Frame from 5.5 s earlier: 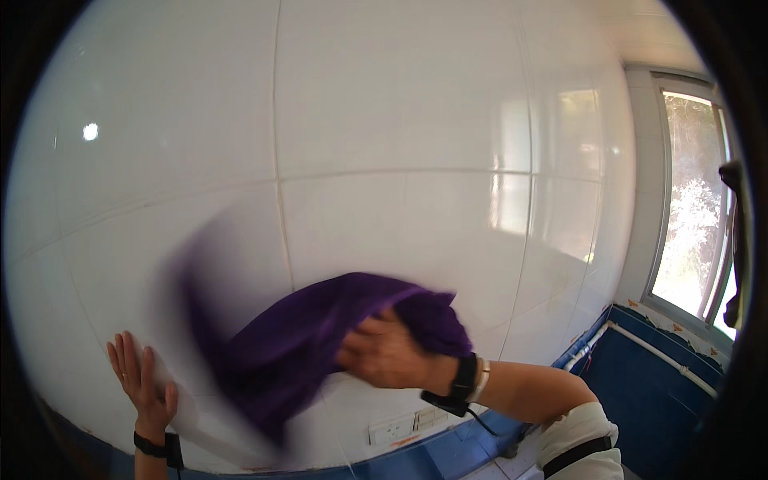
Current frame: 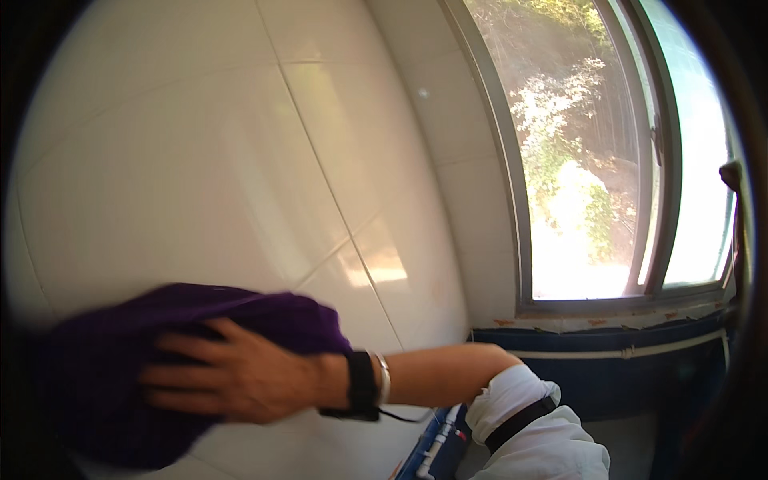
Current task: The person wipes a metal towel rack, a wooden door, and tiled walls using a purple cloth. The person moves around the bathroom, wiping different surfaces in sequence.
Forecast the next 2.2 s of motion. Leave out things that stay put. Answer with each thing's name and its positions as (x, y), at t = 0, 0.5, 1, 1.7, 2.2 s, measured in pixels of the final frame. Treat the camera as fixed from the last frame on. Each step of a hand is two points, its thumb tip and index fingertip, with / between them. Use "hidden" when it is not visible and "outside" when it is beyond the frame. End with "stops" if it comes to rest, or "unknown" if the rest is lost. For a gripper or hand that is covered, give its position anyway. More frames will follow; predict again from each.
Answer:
purple cloth: (168, 354) (421, 97) outside hidden hidden
right hand: (222, 416)/(173, 388) (390, 98)/(409, 103) outside unknown

